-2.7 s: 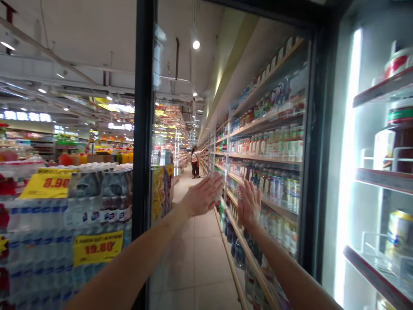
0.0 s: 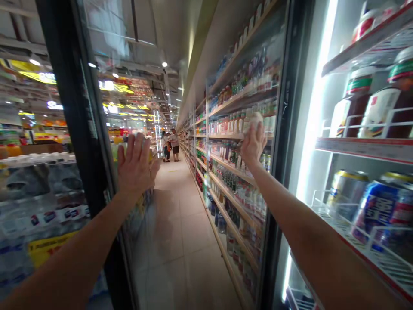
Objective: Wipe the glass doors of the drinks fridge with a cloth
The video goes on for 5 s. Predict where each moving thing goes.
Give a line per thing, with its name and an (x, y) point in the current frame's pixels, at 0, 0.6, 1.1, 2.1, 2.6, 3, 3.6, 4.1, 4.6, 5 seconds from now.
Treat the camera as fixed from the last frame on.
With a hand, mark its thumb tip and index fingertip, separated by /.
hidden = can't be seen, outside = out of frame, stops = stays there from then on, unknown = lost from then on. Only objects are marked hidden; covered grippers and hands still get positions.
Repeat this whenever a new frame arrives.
white wiping cloth: (256, 124) (232, 133) (211, 147) (250, 143) (248, 158) (255, 169) (214, 182) (243, 174) (252, 183) (255, 179)
right hand: (245, 137)/(248, 124) (229, 147)/(230, 133) (216, 160)/(212, 148) (236, 157)/(241, 143) (237, 171)/(242, 158) (240, 180)/(245, 166) (217, 195)/(212, 183) (236, 187)/(237, 173) (240, 192)/(246, 179) (240, 192)/(244, 178)

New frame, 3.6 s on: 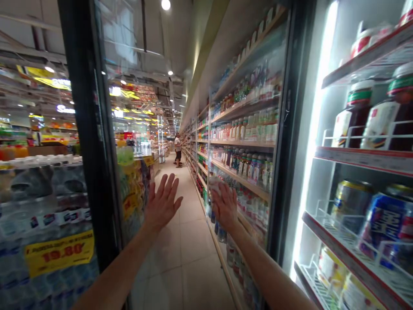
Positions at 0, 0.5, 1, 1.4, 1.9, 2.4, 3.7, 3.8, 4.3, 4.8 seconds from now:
white wiping cloth: (216, 188) (246, 180) (254, 191) (258, 187) (249, 175) (219, 170) (187, 165) (203, 144) (173, 190) (174, 185)
left hand: (180, 195)/(179, 179) (180, 195)/(179, 178) (181, 195)/(179, 178) (180, 194)/(179, 178) (181, 195)/(179, 178) (180, 194)/(179, 178) (179, 194)/(178, 179) (179, 195)/(179, 178) (152, 197)/(150, 179) (149, 200)/(149, 182)
right hand: (219, 202)/(214, 189) (238, 194)/(239, 180) (242, 199)/(248, 186) (242, 199)/(247, 185) (243, 190)/(243, 176) (226, 182)/(221, 170) (198, 174)/(188, 165) (203, 158)/(197, 145) (188, 197)/(174, 194) (188, 198)/(174, 195)

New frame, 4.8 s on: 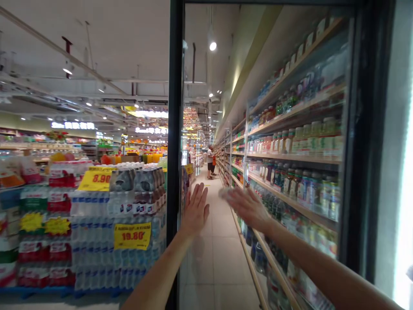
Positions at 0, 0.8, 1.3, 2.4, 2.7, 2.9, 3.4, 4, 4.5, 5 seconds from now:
white wiping cloth: (225, 194) (237, 160) (220, 168) (227, 156) (236, 165) (229, 152) (251, 173) (232, 138) (239, 142) (247, 182)
left hand: (204, 204)/(207, 189) (240, 177)/(243, 159) (217, 189)/(229, 173) (229, 172)/(238, 156) (233, 175)/(244, 162) (231, 168)/(238, 150) (243, 180)/(257, 170) (238, 157)/(244, 142) (243, 162)/(248, 147) (239, 188)/(249, 175)
right hand: (238, 208)/(225, 202) (263, 181)/(266, 164) (264, 180)/(263, 163) (262, 180)/(257, 166) (261, 179)/(256, 166) (260, 179)/(256, 166) (262, 179)/(258, 164) (267, 179)/(271, 162) (271, 178)/(279, 162) (269, 180)/(274, 163)

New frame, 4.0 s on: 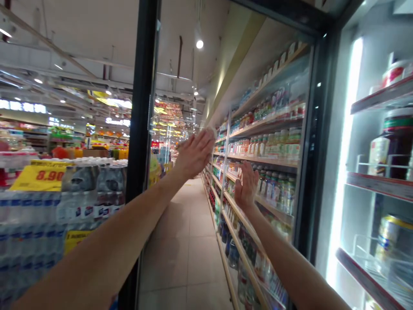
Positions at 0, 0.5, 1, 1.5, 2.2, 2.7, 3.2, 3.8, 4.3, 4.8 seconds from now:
white wiping cloth: (208, 139) (214, 143) (219, 183) (200, 153) (191, 157) (220, 152) (219, 147) (263, 147) (261, 166) (269, 181)
left hand: (212, 158)/(219, 144) (217, 163)/(223, 149) (211, 189)/(222, 176) (201, 171)/(212, 158) (169, 171)/(166, 148) (181, 172)/(179, 153) (180, 170)/(179, 150) (182, 170)/(181, 150) (202, 193)/(207, 176) (208, 197)/(210, 179)
right hand: (238, 180)/(242, 165) (241, 180)/(248, 164) (239, 181)/(244, 165) (239, 181)/(243, 165) (181, 169)/(186, 156) (220, 160)/(222, 141) (223, 157)/(217, 141) (259, 158)/(260, 145) (251, 175)/(254, 160) (255, 193)/(265, 179)

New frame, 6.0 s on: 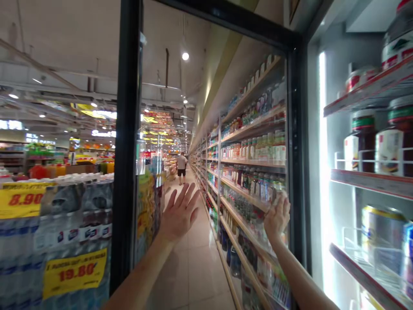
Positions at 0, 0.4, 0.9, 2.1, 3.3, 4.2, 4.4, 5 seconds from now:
white wiping cloth: (281, 201) (269, 200) (277, 179) (264, 145) (204, 155) (195, 153) (199, 173) (207, 215)
left hand: (197, 207)/(200, 191) (195, 205)/(201, 190) (196, 205)/(201, 189) (180, 170)/(175, 151) (178, 169)/(175, 150) (199, 158)/(197, 140) (200, 190)/(205, 172) (203, 226)/(213, 211)
right hand: (269, 208)/(278, 196) (262, 212)/(265, 197) (265, 186)/(274, 174) (256, 155)/(258, 140) (211, 164)/(202, 151) (223, 173)/(223, 155) (224, 173)/(225, 155) (223, 176)/(222, 159)

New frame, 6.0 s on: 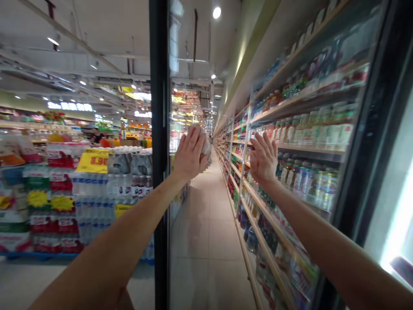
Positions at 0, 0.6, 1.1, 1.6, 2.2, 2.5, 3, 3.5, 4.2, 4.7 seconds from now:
white wiping cloth: (201, 142) (214, 183) (225, 188) (215, 143) (227, 166) (203, 120) (230, 140) (240, 151) (311, 156) (306, 160)
left hand: (208, 160)/(210, 140) (207, 198)/(220, 183) (217, 198)/(232, 186) (216, 164)/(225, 146) (223, 177)/(235, 162) (212, 140)/(212, 116) (231, 158)/(239, 139) (241, 165)/(249, 142) (207, 162)/(200, 141) (216, 177)/(212, 158)
right hand: (251, 154)/(248, 139) (251, 156)/(248, 142) (252, 155)/(248, 142) (254, 155)/(249, 142) (255, 155)/(249, 141) (253, 155)/(249, 141) (257, 155)/(257, 137) (249, 159)/(244, 144) (293, 159)/(302, 143) (291, 169)/(299, 153)

